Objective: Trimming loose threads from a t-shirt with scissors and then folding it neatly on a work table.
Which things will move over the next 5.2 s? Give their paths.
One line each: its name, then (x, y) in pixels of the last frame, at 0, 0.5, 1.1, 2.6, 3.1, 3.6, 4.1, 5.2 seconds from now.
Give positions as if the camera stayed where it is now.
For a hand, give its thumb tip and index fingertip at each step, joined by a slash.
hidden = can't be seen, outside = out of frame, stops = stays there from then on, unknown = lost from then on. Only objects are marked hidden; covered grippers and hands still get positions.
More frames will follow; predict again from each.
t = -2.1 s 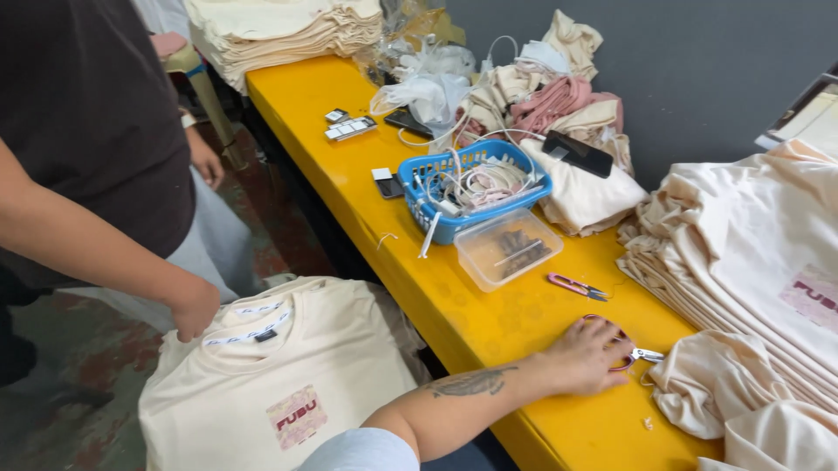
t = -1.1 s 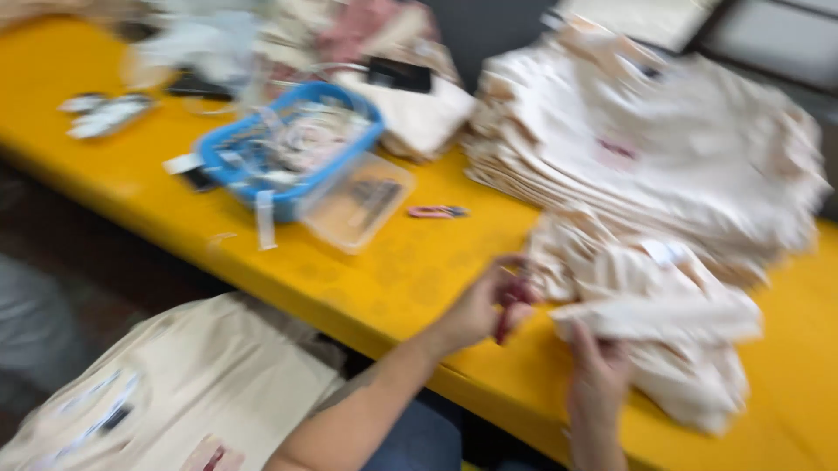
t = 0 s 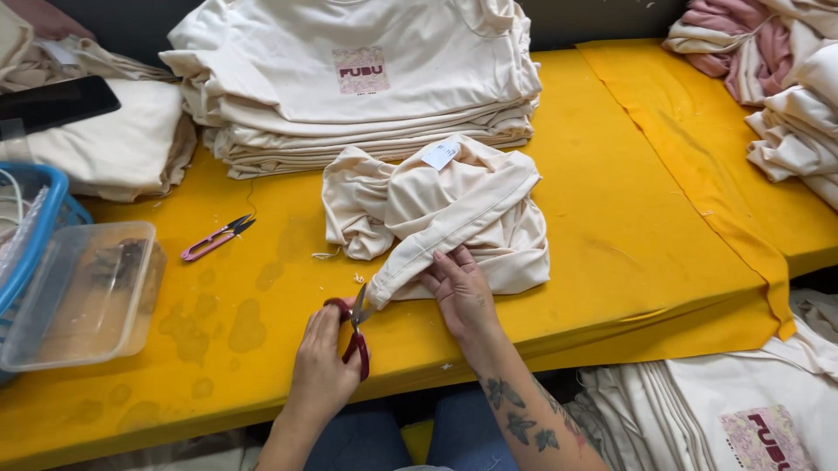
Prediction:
red-handled scissors: (355, 321) (379, 278) (391, 269) (386, 271) (394, 267) (398, 265) (395, 265) (390, 251)
left hand: (357, 339)/(353, 305) (366, 306)/(362, 271) (376, 297)/(373, 265) (367, 299)/(366, 273) (377, 295)/(376, 271) (377, 292)/(375, 278) (376, 292)/(374, 276) (377, 284)/(373, 257)
right hand: (437, 254)/(441, 232) (431, 258)/(435, 236) (429, 258)/(433, 239) (441, 250)/(445, 237) (435, 255)/(440, 237) (436, 253)/(440, 237) (453, 242)/(457, 228) (446, 246)/(451, 233)

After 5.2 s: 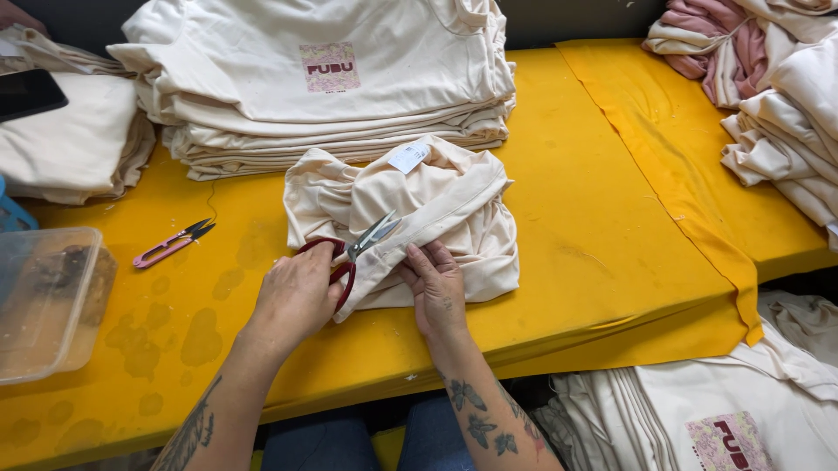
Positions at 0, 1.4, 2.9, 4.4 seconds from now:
red-handled scissors: (351, 251) (254, 266) (233, 275) (228, 262)
cream FUBU t-shirt: (406, 220) (409, 215) (406, 260) (411, 260)
left hand: (336, 285)/(334, 257) (253, 296)/(232, 294) (236, 293)/(220, 279) (238, 273)/(214, 255)
right hand: (409, 246)/(414, 232) (409, 269)/(407, 254) (443, 325)/(435, 306) (451, 338)/(447, 328)

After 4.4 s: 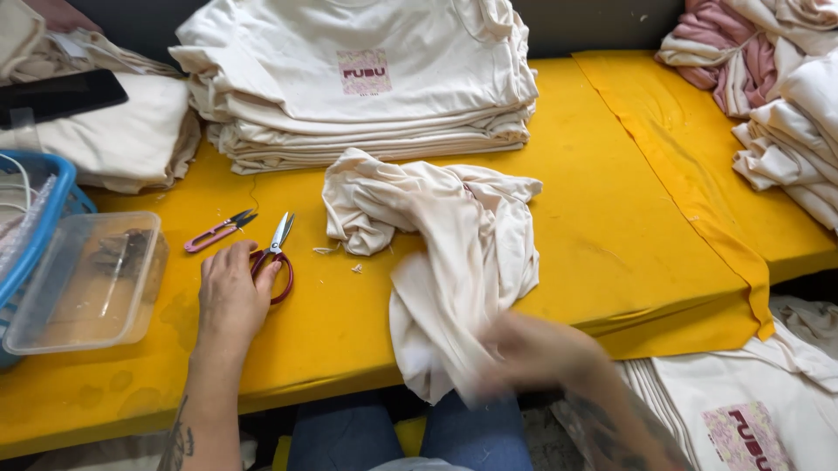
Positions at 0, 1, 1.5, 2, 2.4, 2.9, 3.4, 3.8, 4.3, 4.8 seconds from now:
red-handled scissors: (275, 253) (255, 266) (253, 270) (252, 272) (237, 336) (258, 339) (248, 348) (253, 354) (257, 346) (249, 325)
cream FUBU t-shirt: (443, 255) (453, 279) (442, 293) (440, 286) (439, 281) stops
left hand: (278, 265)/(256, 248) (372, 293)/(373, 291) (282, 255)/(294, 251) (256, 292)/(234, 286) (228, 367)/(221, 328) (228, 366)/(239, 337) (221, 383)/(228, 341) (231, 389)/(236, 346) (231, 379)/(236, 343) (220, 353)/(226, 321)
right hand: (481, 328)/(476, 319) (424, 272)/(425, 260) (334, 338)/(332, 327) (322, 309)/(323, 307) (322, 304)/(326, 305) (325, 302)/(330, 301) (325, 302)/(330, 300) (327, 301)/(331, 300) (323, 308)/(328, 300) (312, 317)/(314, 294)

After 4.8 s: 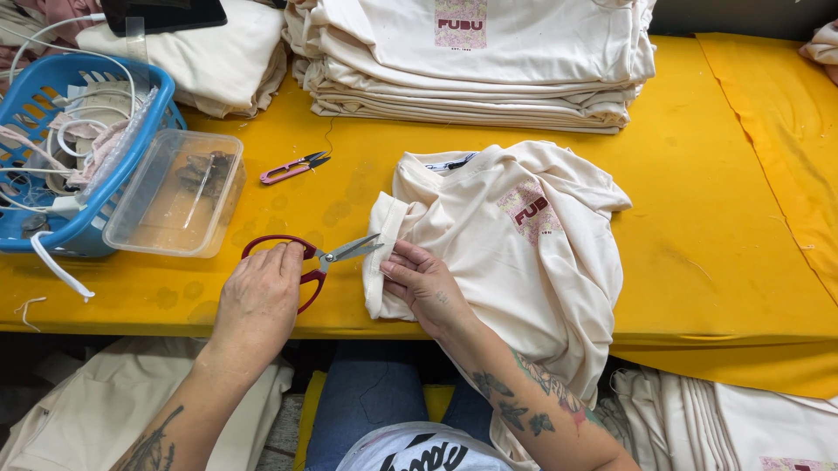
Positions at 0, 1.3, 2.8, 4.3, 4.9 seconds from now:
red-handled scissors: (319, 260) (280, 246) (280, 267) (284, 254) (492, 260)
cream FUBU t-shirt: (511, 249) (509, 255) (485, 292) (475, 296) (485, 302)
left hand: (287, 280)/(297, 251) (275, 260)/(255, 235) (499, 337)/(485, 323) (269, 279)/(253, 269) (459, 270)/(470, 240)
right hand: (378, 265)/(382, 243) (386, 281)/(386, 288) (494, 292)/(495, 288) (543, 264)/(562, 251) (543, 266)/(564, 253)

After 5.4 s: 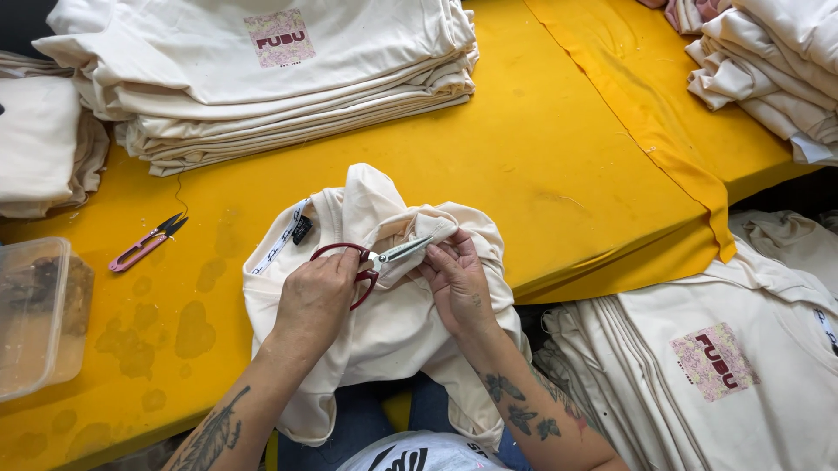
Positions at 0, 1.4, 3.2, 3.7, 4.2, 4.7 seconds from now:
red-handled scissors: (373, 262) (334, 255) (128, 284) stops
cream FUBU t-shirt: (389, 301) (386, 299) (380, 253) (391, 240) (381, 295) (381, 272)
left hand: (353, 279)/(354, 258) (312, 280)/(310, 253) unknown
right hand: (429, 247)/(444, 227) (426, 241)/(444, 217) (655, 152)/(631, 132) (532, 237)/(551, 238) (588, 253)/(616, 246) (418, 206)/(420, 189)

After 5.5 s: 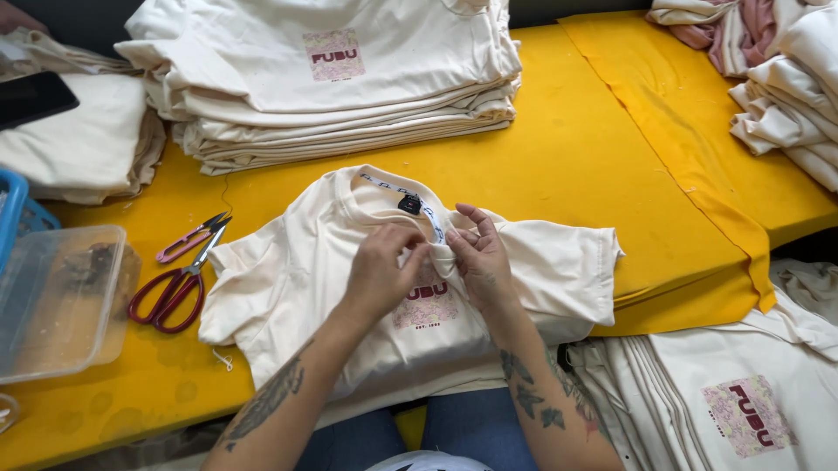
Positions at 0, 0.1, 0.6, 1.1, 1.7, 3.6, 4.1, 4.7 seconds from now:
cream FUBU t-shirt: (416, 294) (414, 295) (406, 293) (404, 289) (414, 293) (490, 57) (478, 203) (461, 230)
left hand: (428, 243)/(424, 239) (425, 249)/(418, 244) (388, 271)/(393, 275) (228, 291)/(233, 310) (385, 201)/(377, 203) (102, 119)/(134, 130) (212, 256)/(215, 247) (286, 290)/(295, 254)
right hand: (452, 237)/(463, 210) (439, 243)/(451, 215) (423, 262)/(441, 233) (461, 245)/(454, 237) (483, 238)/(468, 234) unknown

